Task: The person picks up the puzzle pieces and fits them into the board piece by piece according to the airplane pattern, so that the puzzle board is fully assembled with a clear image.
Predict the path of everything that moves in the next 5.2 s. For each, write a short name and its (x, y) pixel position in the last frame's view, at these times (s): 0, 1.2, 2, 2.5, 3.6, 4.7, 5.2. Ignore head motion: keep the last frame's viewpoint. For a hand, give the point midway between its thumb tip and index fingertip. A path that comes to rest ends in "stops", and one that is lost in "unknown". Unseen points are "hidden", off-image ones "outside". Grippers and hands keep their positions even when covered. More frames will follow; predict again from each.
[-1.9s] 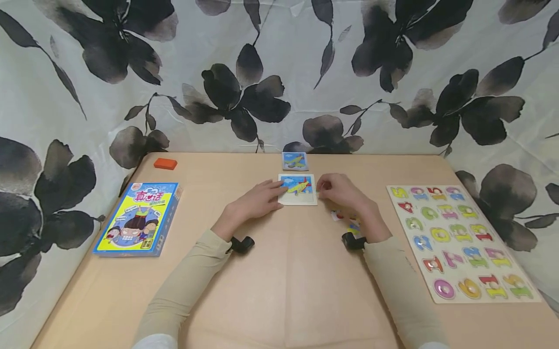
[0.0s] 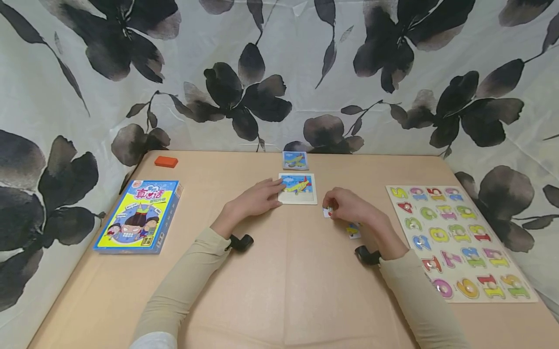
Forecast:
white and blue puzzle piece with red patch: (328, 212) (311, 201) (294, 197) (289, 196) stops
right hand: (327, 214) (311, 201) (292, 192) (289, 194) stops

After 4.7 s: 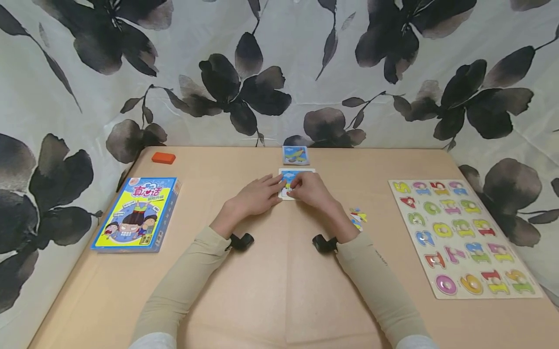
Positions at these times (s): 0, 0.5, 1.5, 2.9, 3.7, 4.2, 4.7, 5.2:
yellow, blue and red puzzle piece: (358, 214) (358, 214) (358, 214) (356, 216) (352, 214) (318, 195) (300, 189) (297, 191)
right hand: (288, 191) (290, 193) (292, 194) (359, 221) (352, 215) (318, 198) (299, 187) (298, 189)

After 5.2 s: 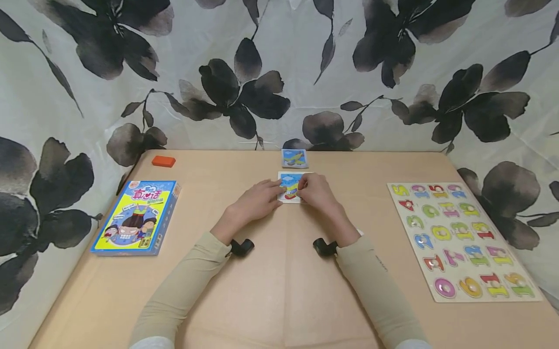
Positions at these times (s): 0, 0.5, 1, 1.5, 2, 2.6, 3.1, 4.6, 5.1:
blue, yellow and white puzzle piece: (355, 232) (355, 232) (355, 232) (355, 232) (355, 232) (357, 238) (358, 251) (355, 248) (355, 245)
right hand: (297, 191) (305, 193) (305, 195) (313, 196) (331, 214) (355, 234) (353, 237) (358, 251) (355, 247)

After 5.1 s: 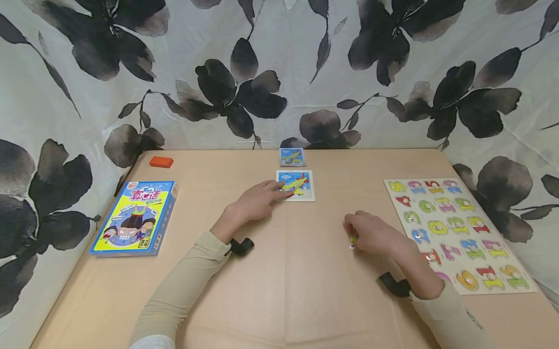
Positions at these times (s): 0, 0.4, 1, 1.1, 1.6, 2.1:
blue, yellow and white puzzle piece: (353, 241) (349, 226) (331, 200) (328, 196) (306, 190) (304, 192)
right hand: (353, 244) (347, 234) (326, 204) (323, 201) (309, 190) (307, 190)

